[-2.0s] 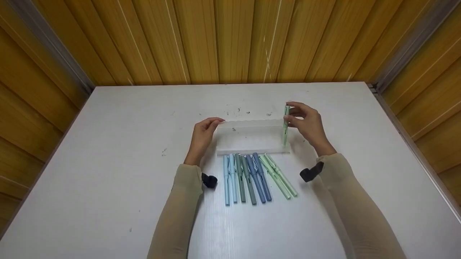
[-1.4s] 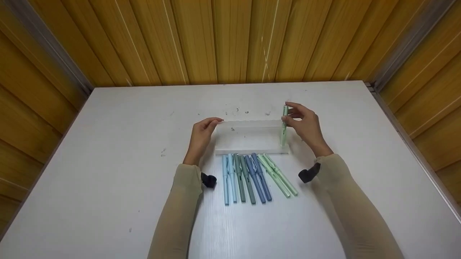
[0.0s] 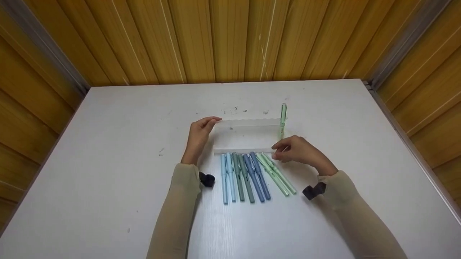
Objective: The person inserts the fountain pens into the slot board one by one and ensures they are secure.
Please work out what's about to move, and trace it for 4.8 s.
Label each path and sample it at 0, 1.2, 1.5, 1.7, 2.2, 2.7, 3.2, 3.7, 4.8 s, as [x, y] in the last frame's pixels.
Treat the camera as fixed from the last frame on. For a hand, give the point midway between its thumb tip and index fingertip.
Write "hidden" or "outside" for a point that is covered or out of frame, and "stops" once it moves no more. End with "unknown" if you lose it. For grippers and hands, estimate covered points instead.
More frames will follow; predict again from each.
light green fountain pen: [279, 173] [281, 173] [282, 173] [281, 173] [275, 177] [275, 178] [279, 178] [279, 176] [276, 151]
right hand: [277, 155] [274, 163] [274, 163] [274, 162] [272, 163] [268, 164] [269, 167] [270, 162] [273, 134]

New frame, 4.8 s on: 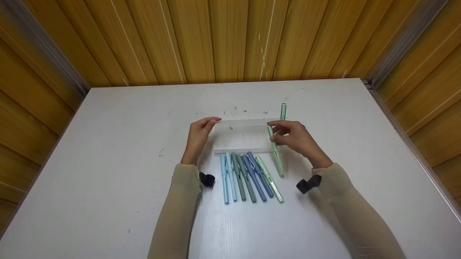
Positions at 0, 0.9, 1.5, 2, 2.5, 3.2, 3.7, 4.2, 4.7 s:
light green fountain pen: [276, 151] [277, 122] stops
right hand: [273, 134] [281, 107] [281, 109] [279, 113] [279, 113] [278, 111] [278, 109] [281, 107] [274, 124]

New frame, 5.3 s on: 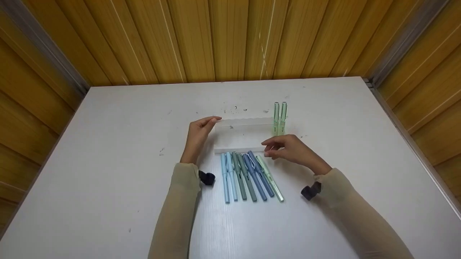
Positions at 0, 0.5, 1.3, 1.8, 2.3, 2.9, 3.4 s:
light green fountain pen: [270, 178] [270, 178] [271, 178] [274, 179] [274, 176] [272, 165] [270, 151]
right hand: [267, 153] [266, 161] [262, 164] [263, 166] [266, 162] [266, 149] [267, 135]

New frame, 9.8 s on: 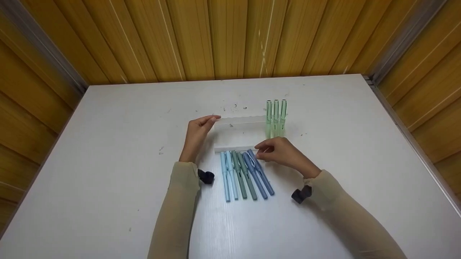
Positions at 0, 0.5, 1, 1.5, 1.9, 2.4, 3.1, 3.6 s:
dark blue fountain pen: [261, 172] [261, 172] [262, 173] [268, 172] [271, 175] [271, 173] [266, 160] [263, 147]
right hand: [259, 155] [256, 160] [255, 160] [259, 161] [260, 163] [260, 161] [260, 145] [261, 131]

